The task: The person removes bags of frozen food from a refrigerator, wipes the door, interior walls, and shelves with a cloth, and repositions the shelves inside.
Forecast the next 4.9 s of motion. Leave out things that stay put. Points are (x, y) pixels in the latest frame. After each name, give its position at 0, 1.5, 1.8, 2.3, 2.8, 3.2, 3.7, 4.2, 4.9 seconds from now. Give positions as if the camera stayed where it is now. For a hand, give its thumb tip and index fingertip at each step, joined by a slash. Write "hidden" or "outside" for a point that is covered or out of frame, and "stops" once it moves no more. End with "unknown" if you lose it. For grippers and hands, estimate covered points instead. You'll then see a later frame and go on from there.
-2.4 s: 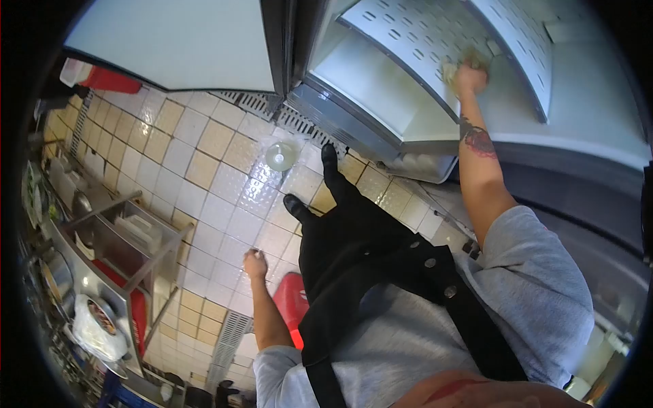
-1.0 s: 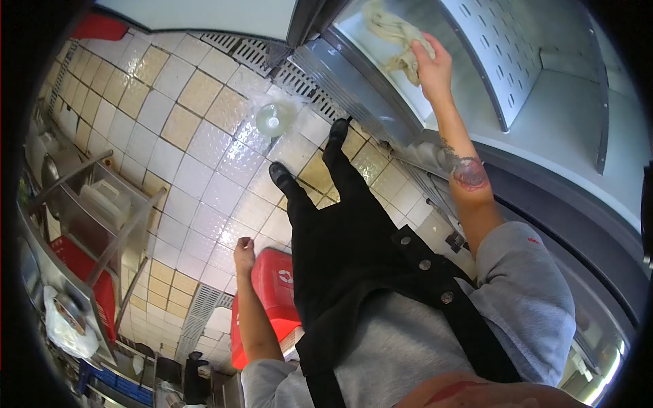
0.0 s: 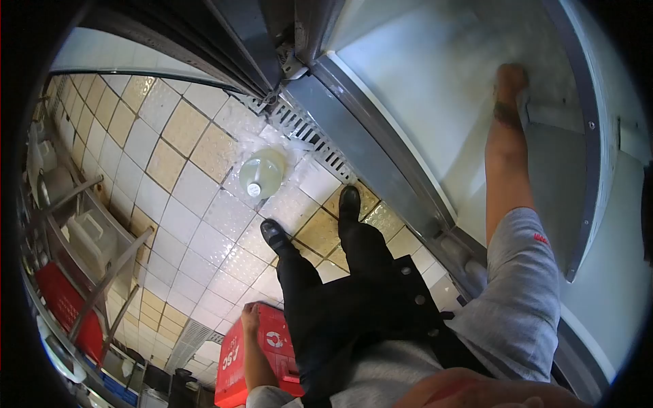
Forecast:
pale cleaning cloth: (513, 75) (356, 77) (464, 99) (473, 69) (368, 49) (422, 81) (372, 94) (453, 173) (456, 166)
left hand: (254, 305)/(256, 304) (233, 347)/(234, 345) (228, 345)/(230, 343) (243, 342)/(243, 340) (252, 346)/(252, 343) (244, 350)/(244, 348) (355, 113)/(361, 91) (363, 70)/(358, 64) (365, 70)/(356, 66)
right hand: (504, 72)/(507, 69) (377, 53)/(366, 36) (494, 82)/(492, 74) (454, 75)/(472, 62) (365, 67)/(357, 45) (442, 94)/(438, 65) (368, 92)/(364, 69) (447, 186)/(460, 170) (445, 180)/(458, 162)

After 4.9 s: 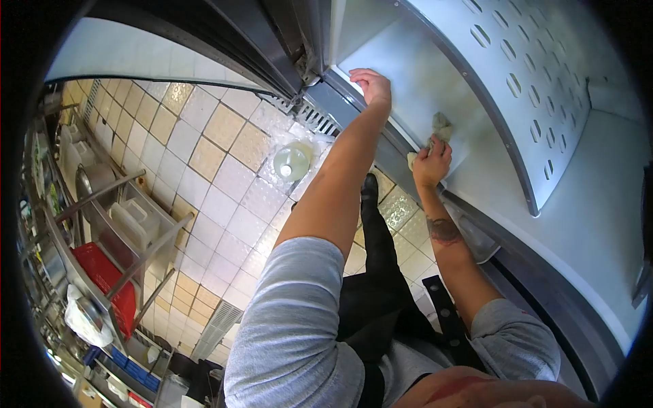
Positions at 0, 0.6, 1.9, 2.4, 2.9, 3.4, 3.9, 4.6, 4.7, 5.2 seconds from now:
pale cleaning cloth: (434, 138) (360, 78) (383, 90) (315, 125) (352, 90) (421, 179) (319, 207) (154, 335) (164, 360) (185, 396)
left hand: (358, 75)/(352, 73) (303, 134)/(302, 118) (283, 225)/(282, 221) (241, 285)/(241, 283) (253, 291)/(254, 288) (234, 311)/(234, 309) (299, 379)/(302, 376) (227, 382)/(231, 375) (200, 387)/(205, 375) (192, 399)/(186, 392)
right hand: (426, 150)/(435, 135) (363, 87)/(353, 69) (386, 102)/(372, 93) (333, 125)/(330, 98) (351, 108)/(358, 82) (417, 186)/(422, 161) (305, 207)/(310, 174) (157, 340)/(145, 328) (163, 363)/(152, 355) (179, 404)/(181, 400)

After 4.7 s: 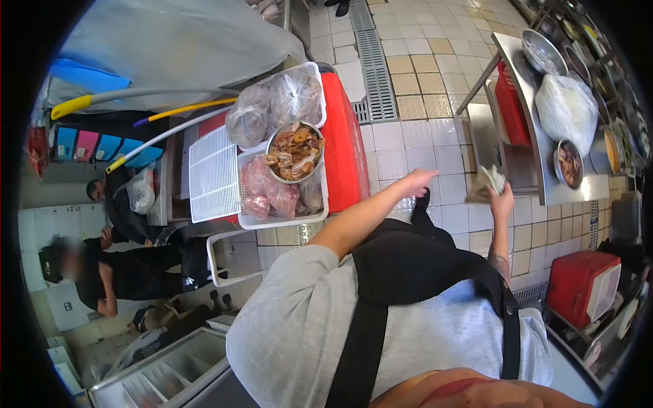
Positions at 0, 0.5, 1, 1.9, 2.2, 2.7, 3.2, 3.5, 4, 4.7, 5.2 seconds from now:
pale cleaning cloth: (487, 184) (426, 66) (390, 10) outside outside (345, 5) (333, 6) (336, 54) (349, 255) outside hidden
left hand: (436, 170)/(431, 177) (411, 59)/(421, 64) (402, 12)/(403, 17) outside outside (355, 0)/(344, 8) (347, 1)/(336, 8) (334, 55)/(331, 61) (337, 272)/(329, 279) outside outside
right hand: (489, 187)/(502, 185) (431, 48)/(428, 52) (380, 4)/(376, 5) outside outside (329, 4)/(326, 4) (318, 4)/(318, 9) (330, 47)/(319, 49) (310, 259)/(307, 259) outside unknown

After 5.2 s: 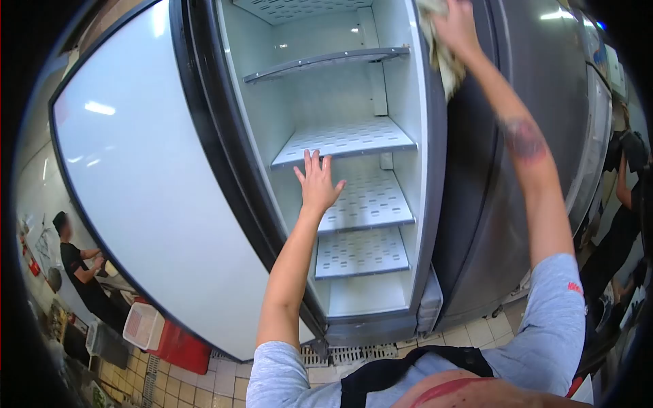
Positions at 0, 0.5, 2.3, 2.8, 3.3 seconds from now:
pale cleaning cloth: (442, 46) hidden hidden hidden (419, 59)

